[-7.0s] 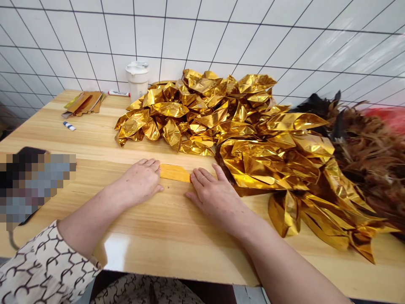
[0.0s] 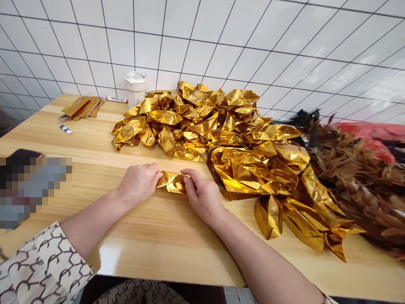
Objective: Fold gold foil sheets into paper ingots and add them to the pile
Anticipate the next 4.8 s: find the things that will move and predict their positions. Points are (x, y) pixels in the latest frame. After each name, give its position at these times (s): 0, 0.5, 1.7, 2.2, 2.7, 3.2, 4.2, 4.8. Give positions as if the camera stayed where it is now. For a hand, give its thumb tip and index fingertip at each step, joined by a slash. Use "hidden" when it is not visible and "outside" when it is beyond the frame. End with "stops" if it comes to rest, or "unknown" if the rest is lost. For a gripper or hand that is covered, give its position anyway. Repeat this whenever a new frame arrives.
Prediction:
gold foil ingot: (171, 182) (172, 184) (173, 179) (172, 180) (170, 174) (169, 176) (217, 108) (219, 126)
left hand: (157, 173)/(154, 178) (158, 174)/(156, 178) (158, 169)/(157, 173) (156, 169)/(157, 174) (150, 164)/(150, 168) (151, 163)/(152, 169) (154, 153)/(151, 150) (156, 158)/(153, 154)
right hand: (184, 177)/(177, 173) (185, 177)/(177, 173) (188, 175)/(181, 169) (186, 177)/(178, 171) (186, 180)/(180, 172) (186, 181)/(183, 188) (225, 124)/(226, 125) (226, 134)/(228, 128)

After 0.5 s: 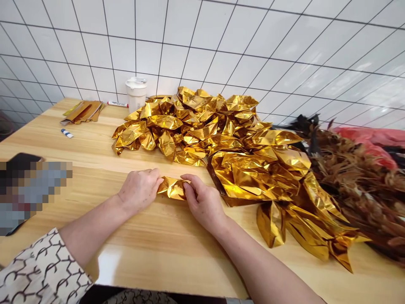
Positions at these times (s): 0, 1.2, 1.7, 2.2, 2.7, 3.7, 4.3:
gold foil ingot: (172, 188) (173, 184) (172, 185) (170, 179) (169, 180) (216, 113) (219, 131)
left hand: (157, 178)/(155, 183) (157, 174)/(156, 178) (156, 174)/(157, 178) (150, 168)/(150, 173) (150, 167)/(151, 174) (154, 158)/(151, 154) (156, 163)/(153, 158)
right hand: (185, 182)/(177, 177) (188, 180)/(181, 174) (186, 182)/(178, 176) (186, 185)/(180, 177) (186, 186)/(183, 193) (225, 130)/(226, 131) (226, 139)/(227, 133)

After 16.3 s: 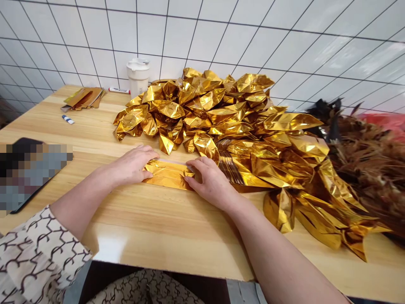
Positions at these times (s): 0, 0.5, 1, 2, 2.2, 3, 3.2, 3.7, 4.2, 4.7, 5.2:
gold foil sheet with pale backing: (168, 174) (168, 176) (169, 175) (169, 178) (169, 178) (169, 180) (169, 180) (167, 178) (168, 179) (168, 179) (168, 183)
left hand: (148, 172)/(159, 160) (148, 174)/(157, 164) (147, 174)/(157, 167) (152, 187)/(147, 185) (163, 176)/(150, 181) (165, 179)/(153, 180) (160, 178)/(148, 178) (148, 176)/(139, 173) (144, 173)/(154, 156) (144, 172)/(155, 162) (144, 174)/(153, 174)
right hand: (185, 174)/(183, 169) (187, 176)/(184, 172) (188, 177)/(187, 180) (189, 197)/(190, 200) (182, 190)/(190, 199) (174, 180)/(186, 186) (177, 180)/(189, 186) (187, 181)/(198, 186) (188, 180)/(187, 165) (188, 180)/(184, 163) (191, 182)/(184, 182)

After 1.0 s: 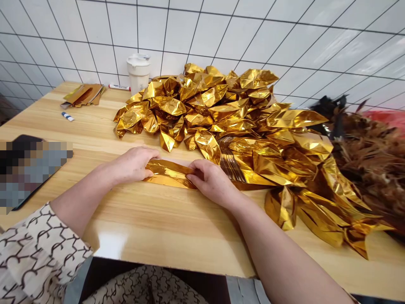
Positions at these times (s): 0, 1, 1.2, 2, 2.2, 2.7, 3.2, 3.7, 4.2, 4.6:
gold foil sheet with pale backing: (170, 172) (170, 176) (170, 176) (170, 177) (170, 177) (168, 176) (169, 176) (169, 176) (169, 180) (169, 181)
left hand: (148, 171)/(158, 165) (153, 184)/(148, 182) (164, 174)/(150, 178) (166, 176)/(154, 177) (161, 176)/(149, 175) (149, 173)/(140, 170) (145, 171)/(154, 153) (145, 170)/(156, 160) (144, 171)/(154, 172) (157, 178)/(153, 177)
right hand: (189, 175)/(189, 177) (190, 194)/(191, 198) (184, 188)/(191, 197) (175, 178)/(187, 184) (178, 178)/(190, 183) (188, 179)/(200, 183) (189, 178)/(189, 163) (189, 178)/(185, 161) (192, 179)/(185, 180) (195, 181)/(181, 181)

